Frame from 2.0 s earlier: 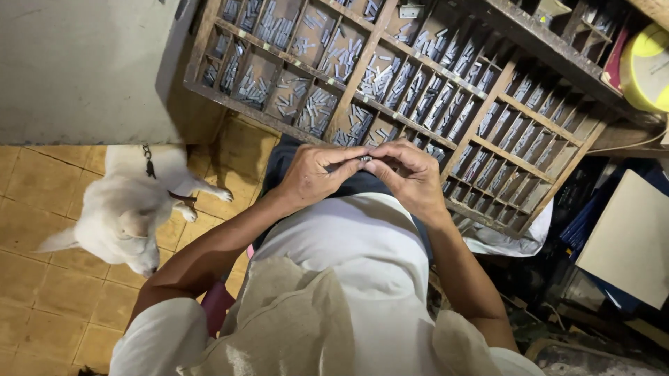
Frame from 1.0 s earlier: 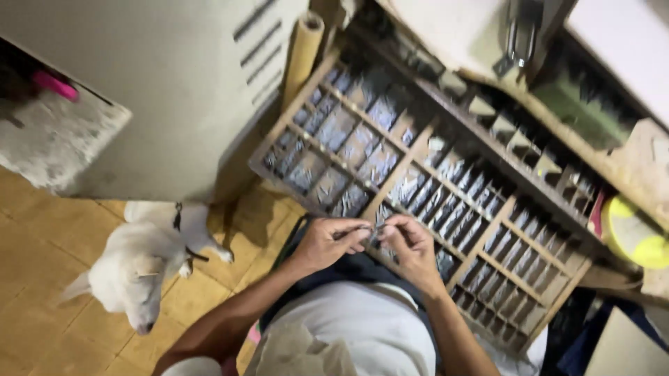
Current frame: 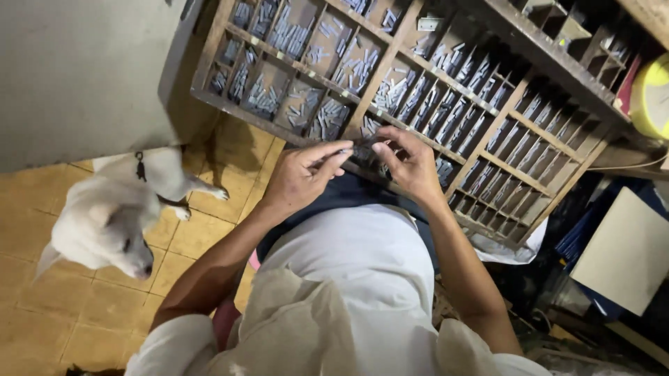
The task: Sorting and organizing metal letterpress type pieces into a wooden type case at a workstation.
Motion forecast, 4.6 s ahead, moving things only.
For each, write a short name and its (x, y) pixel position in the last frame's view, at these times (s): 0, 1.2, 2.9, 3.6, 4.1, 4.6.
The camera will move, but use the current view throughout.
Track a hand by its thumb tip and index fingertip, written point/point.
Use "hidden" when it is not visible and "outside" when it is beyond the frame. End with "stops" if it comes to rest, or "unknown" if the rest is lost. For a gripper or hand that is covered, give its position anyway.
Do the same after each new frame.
left hand: (342, 156)/(349, 142) (346, 175)/(355, 159) outside unknown
right hand: (372, 144)/(373, 133) (360, 150)/(360, 143) (527, 193)/(527, 188) (506, 188)/(507, 182) (505, 190)/(507, 185) (499, 192)/(500, 187)

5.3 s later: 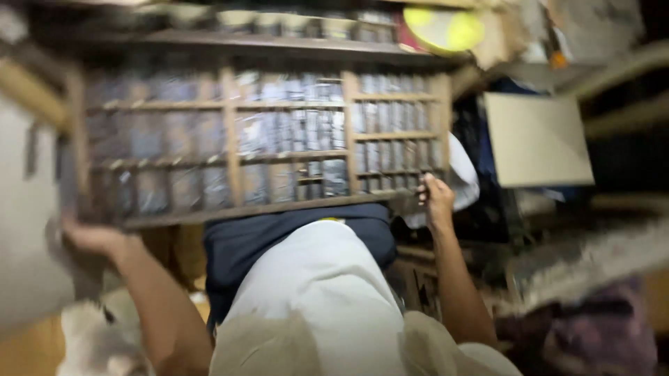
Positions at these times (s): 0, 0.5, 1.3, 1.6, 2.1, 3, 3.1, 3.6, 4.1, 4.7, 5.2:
wooden type case: (272, 141) (264, 137) (273, 121) hidden hidden hidden hidden hidden hidden hidden hidden
yellow desk lamp: (443, 29) (443, 29) (443, 29) (443, 29) (443, 29) (436, 51) (440, 52) (499, 81) (533, 46) (537, 51) (527, 57)
left hand: (67, 212)/(67, 201) (92, 223)/(87, 196) (146, 109)/(111, 118) (122, 66)/(121, 89) (109, 102)/(105, 100) (274, 101)/(264, 83) (339, 102)/(353, 90) outside outside outside outside
right hand: (428, 175)/(423, 179) (425, 185)/(416, 183) (426, 89)/(424, 87) (421, 94)/(419, 93) (395, 124)/(390, 126) (467, 40)/(470, 51) (471, 54)/(475, 65) (531, 85)/(526, 89) (568, 54)/(563, 58) (572, 56)/(565, 62) (562, 63)/(557, 65)

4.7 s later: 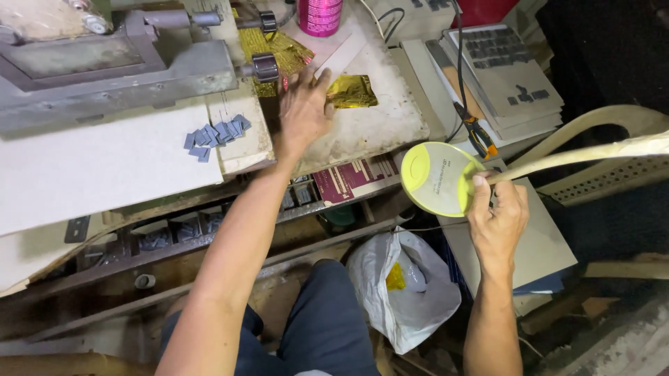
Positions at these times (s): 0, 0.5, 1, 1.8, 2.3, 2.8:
yellow desk lamp: (443, 180) (440, 180) (453, 193) (422, 150) (382, 102) (377, 102)
gold foil sheet: (352, 92) (352, 92) (352, 92) (344, 59) (343, 69) hidden
red and gold foil strip: (296, 73) (331, 86) (331, 86) (331, 86) (331, 86) hidden
left hand: (330, 105)/(326, 73) (324, 88)/(318, 71) (330, 48)/(330, 10) (327, 67)/(302, 19) (340, 156)/(328, 126) (242, 311)/(238, 297)
right hand: (480, 178)/(477, 179) (477, 179)/(474, 179) (488, 194)/(484, 192) (461, 146)/(452, 150) (408, 93)/(418, 102) (418, 103)/(422, 85)

